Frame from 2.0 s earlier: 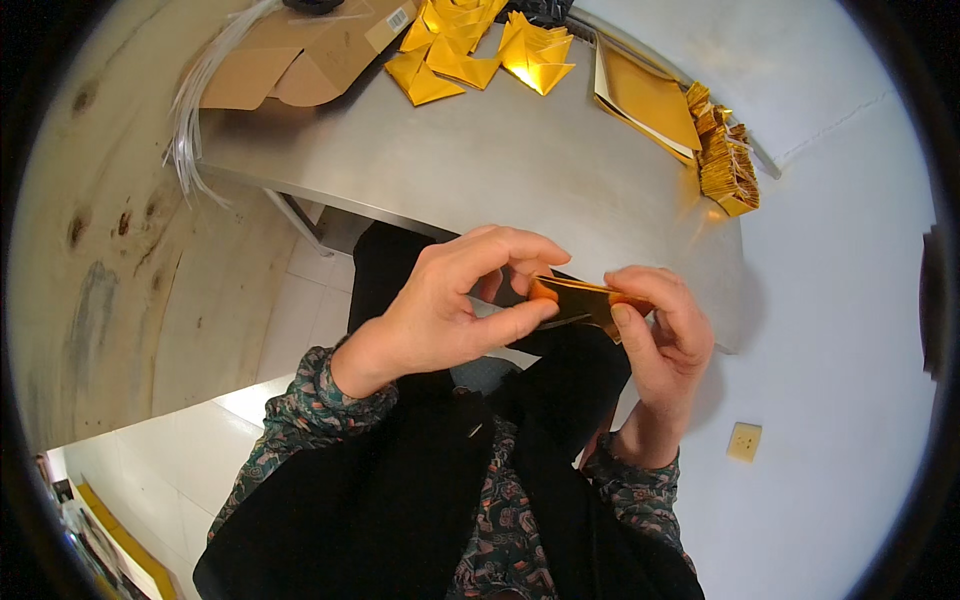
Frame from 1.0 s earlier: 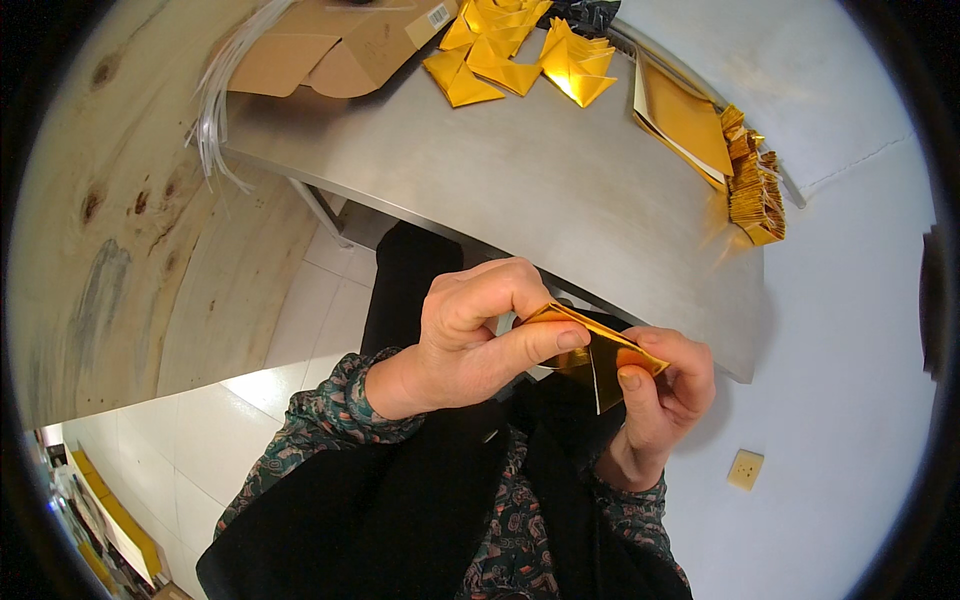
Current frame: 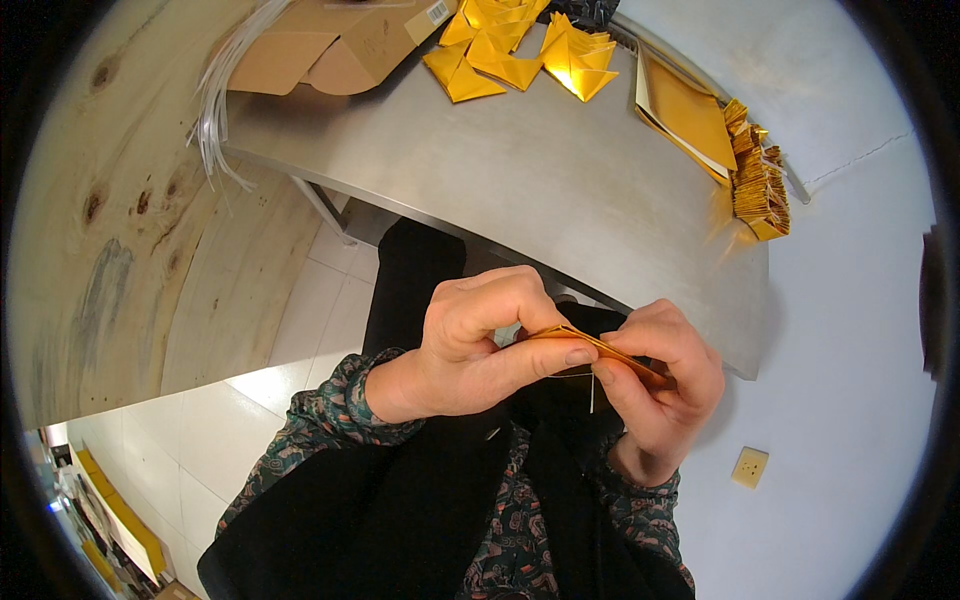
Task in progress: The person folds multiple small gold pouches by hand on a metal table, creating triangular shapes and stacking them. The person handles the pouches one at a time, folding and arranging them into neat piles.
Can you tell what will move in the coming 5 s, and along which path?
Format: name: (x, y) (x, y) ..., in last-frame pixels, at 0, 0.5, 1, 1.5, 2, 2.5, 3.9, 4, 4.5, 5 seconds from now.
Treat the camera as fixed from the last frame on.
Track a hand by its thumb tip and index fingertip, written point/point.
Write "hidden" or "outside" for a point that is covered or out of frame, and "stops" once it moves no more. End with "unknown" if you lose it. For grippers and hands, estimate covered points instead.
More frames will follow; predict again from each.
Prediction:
folded gold foil pouch: (597, 351) (595, 348) (591, 356) (585, 363) (581, 340) (583, 325) (581, 329) (579, 325) (602, 291) (577, 285)
left hand: (580, 362)/(559, 345) (590, 356)/(565, 342) (577, 344)/(555, 337) (557, 354)/(545, 348) (556, 315)/(558, 308) (555, 314)/(548, 313) (565, 333)/(565, 314) (565, 331)/(569, 308) (523, 289)/(525, 206) (560, 277)/(559, 255)
right hand: (585, 362)/(609, 339) (584, 355)/(601, 337) (585, 356)/(606, 341) (591, 363)/(606, 353) (595, 341)/(608, 336) (607, 328)/(615, 323) (603, 338)/(618, 310) (603, 341)/(613, 314) (631, 318)/(640, 305) (645, 316)/(610, 331)

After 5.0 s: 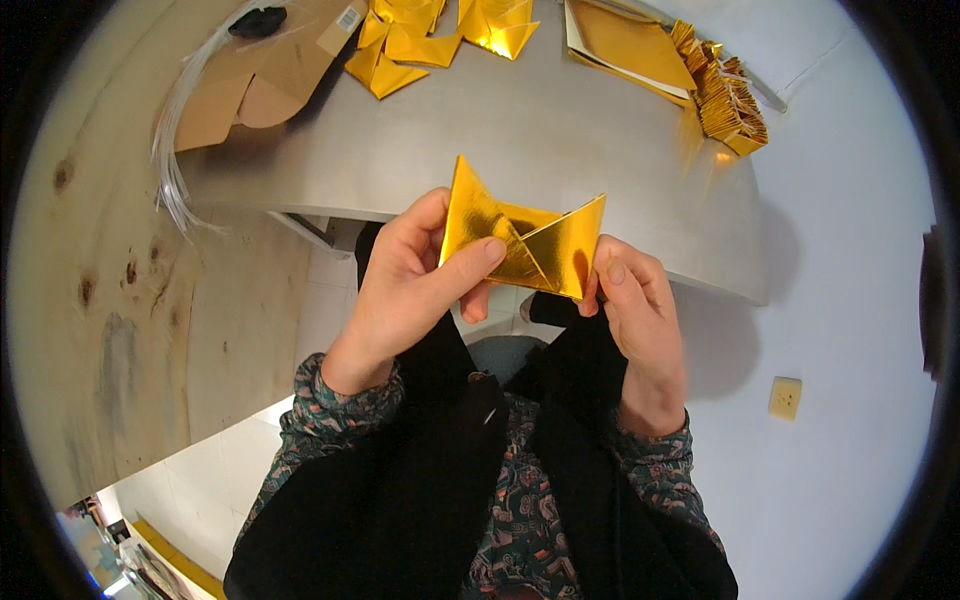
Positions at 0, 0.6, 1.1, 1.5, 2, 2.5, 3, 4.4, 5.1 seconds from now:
folded gold foil pouch: (523, 244) (535, 211) (553, 314) (553, 292) (552, 307) (554, 321) (548, 328) (525, 48) (516, 48)
left hand: (500, 240)/(499, 218) (517, 224)/(533, 195) (518, 324)/(533, 298) (517, 311)/(505, 277) (525, 312)/(509, 296) (522, 318)/(504, 309) (508, 306)/(501, 318) (467, 34)/(461, 29) (475, 35)/(469, 40)
right hand: (606, 260)/(576, 284) (546, 264)/(536, 270) (574, 313)/(568, 289) (591, 297)/(598, 280) (580, 315)/(593, 301) (582, 326)/(598, 312) (577, 330)/(591, 316) (551, 62)/(549, 66) (541, 57)/(545, 56)

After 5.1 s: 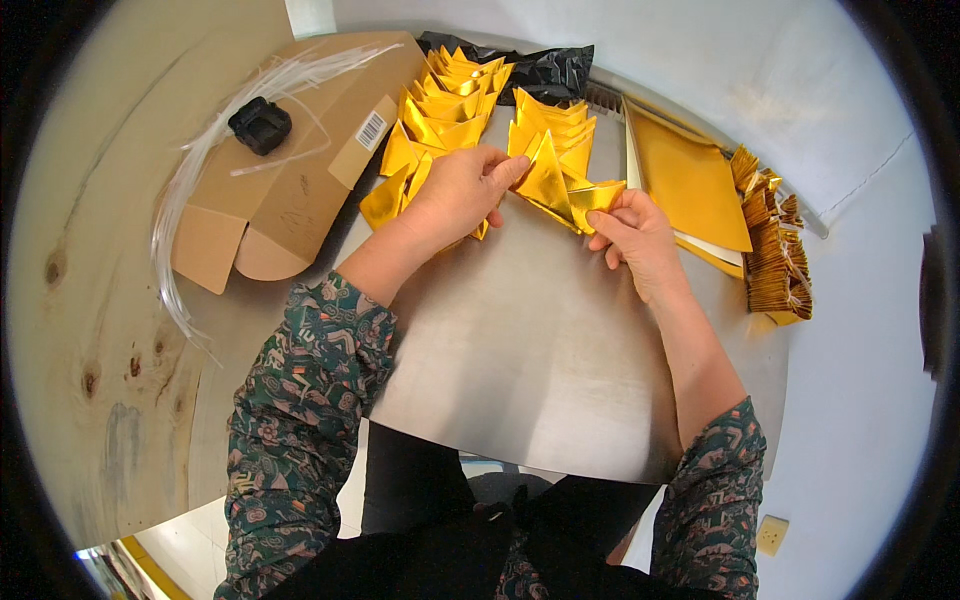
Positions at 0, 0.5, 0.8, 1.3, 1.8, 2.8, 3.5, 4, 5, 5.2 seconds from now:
folded gold foil pouch: (566, 195) (566, 195) (564, 192) (564, 198) (563, 201) (563, 205) (563, 203) (564, 178) (554, 184) (550, 180)
folded gold foil pouch: (474, 225) (474, 225) (474, 225) (474, 225) (474, 225) (474, 225) (474, 225) (474, 225) (474, 225) (447, 209)
left hand: (521, 174)/(513, 173) (524, 175)/(512, 194) (520, 167)/(511, 186) (519, 170)/(505, 188) (514, 173)/(498, 191) (517, 180)/(503, 197) (512, 178)/(501, 197) (518, 168)/(514, 169) (418, 257)/(392, 190) (419, 279)/(389, 204)
right hand: (593, 211)/(596, 205) (612, 199)/(604, 197) (606, 205)/(601, 202) (604, 206)/(596, 199) (606, 209)/(598, 204) (607, 209)/(600, 203) (604, 209)/(600, 206) (599, 194)/(603, 181) (573, 232)/(584, 201) (498, 240)/(509, 202)

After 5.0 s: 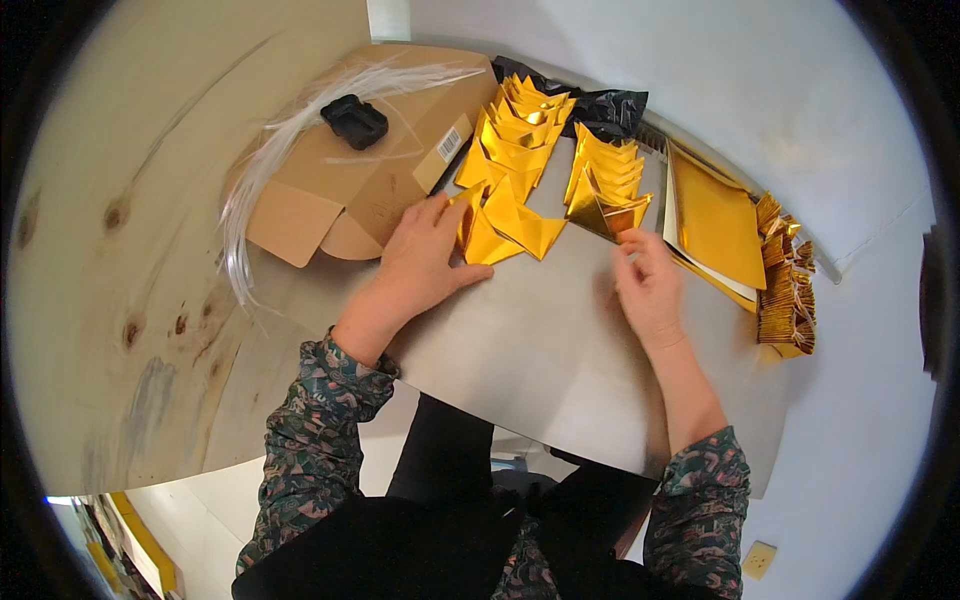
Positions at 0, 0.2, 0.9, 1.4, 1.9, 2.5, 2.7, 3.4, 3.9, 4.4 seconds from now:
folded gold foil pouch: (522, 223) (523, 228) (527, 231) (541, 218) (541, 237) (578, 295) (588, 301) (598, 316) (600, 317) (613, 321)
left hand: (482, 262)/(465, 200) (481, 281)/(462, 212) (481, 203)/(478, 192) (505, 209)/(508, 207) (551, 266)/(541, 231) (596, 369)/(589, 303) (596, 372)/(592, 320) (609, 372)/(608, 343) (615, 371)/(611, 349) (616, 372)/(619, 358)
right hand: (614, 256)/(626, 231) (552, 256)/(564, 224) (563, 245)/(574, 233) (600, 237)/(610, 199) (574, 275)/(578, 254) (606, 367)/(621, 335) (612, 378)/(629, 346) (607, 393)/(632, 361) (626, 385)/(631, 369) (635, 388)/(639, 378)

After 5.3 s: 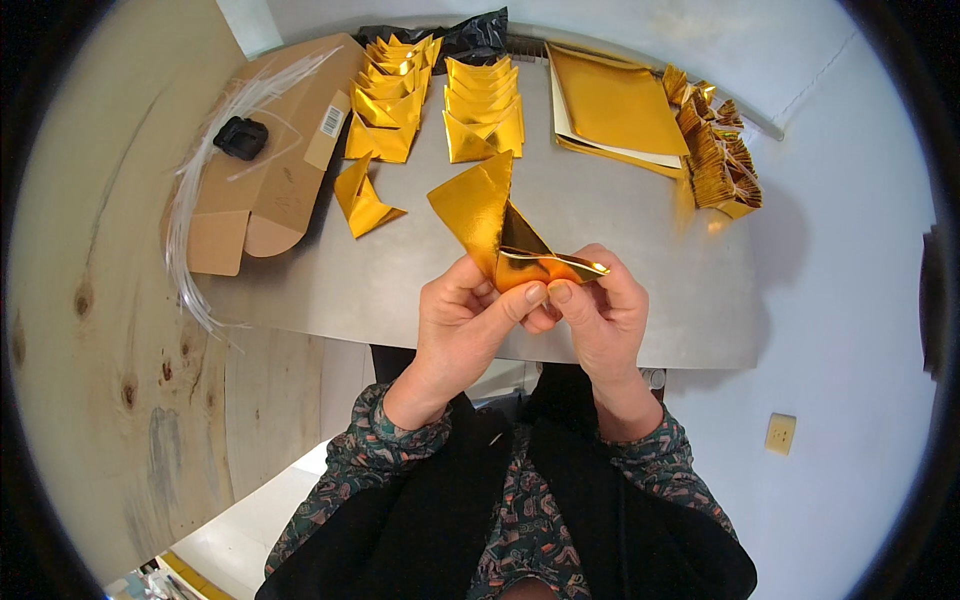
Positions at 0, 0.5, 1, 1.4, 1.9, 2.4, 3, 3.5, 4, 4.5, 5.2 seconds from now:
folded gold foil pouch: (509, 238) (518, 240) (528, 245) (532, 223) (525, 228) (529, 286) (519, 262) stops
left hand: (534, 288)/(537, 264) (544, 288)/(548, 266) (560, 296)/(562, 278) (558, 280)/(553, 255) (523, 257)/(532, 256) (491, 264)/(539, 278) (478, 256)/(492, 262) (504, 266)/(505, 246) (527, 285)/(518, 247) (548, 306)/(525, 258) (539, 295)/(537, 267)
right hand: (556, 285)/(555, 271) (571, 275)/(569, 281) (599, 258)/(582, 283) (594, 246)/(594, 283) (574, 260)/(574, 292) (574, 283)/(577, 228) (561, 288)/(570, 272) (543, 292)/(564, 284) (557, 285)/(569, 236) (563, 299)/(569, 271) (555, 309)/(556, 270)

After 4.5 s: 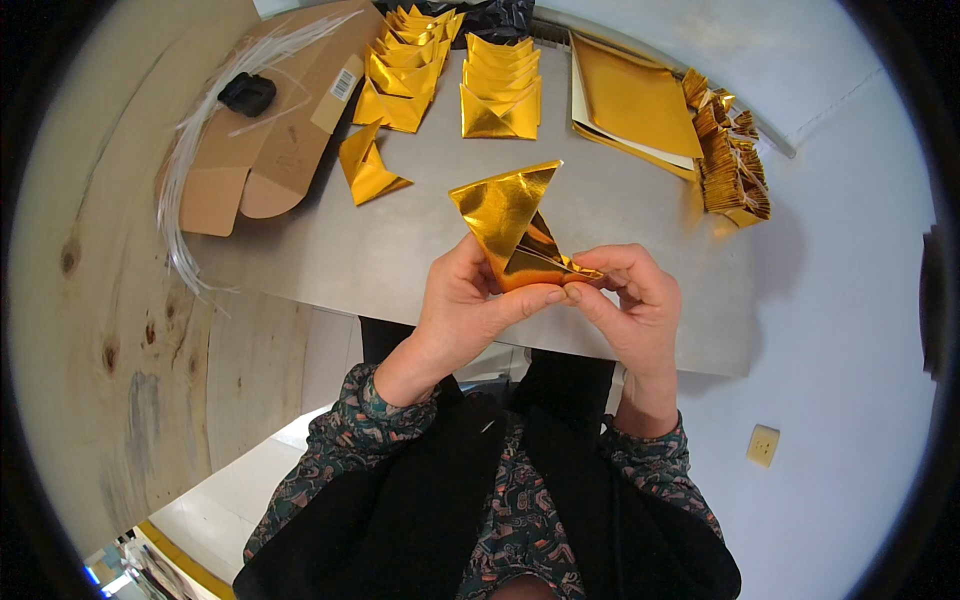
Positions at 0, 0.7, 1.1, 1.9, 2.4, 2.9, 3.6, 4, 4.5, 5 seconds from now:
folded gold foil pouch: (522, 237) (522, 239) (525, 233) (568, 223) (566, 217) (555, 218) (549, 228) (552, 257) (554, 314) (541, 306)
left hand: (555, 292)/(534, 240) (546, 279)/(545, 251) (549, 268)/(547, 249) (565, 283)/(554, 250) (552, 250)/(555, 254) (532, 246)/(535, 265) (525, 236)/(522, 263) (530, 268)/(513, 272) (549, 329)/(533, 322) (537, 316)/(514, 325)
right hand: (570, 287)/(578, 258) (561, 296)/(565, 256) (566, 281)/(566, 265) (582, 252)/(575, 259) (577, 255)/(577, 259) (561, 258)/(563, 267) (544, 266)/(552, 275) (630, 244)/(648, 199) (565, 315)/(570, 299) (561, 276)/(557, 273)

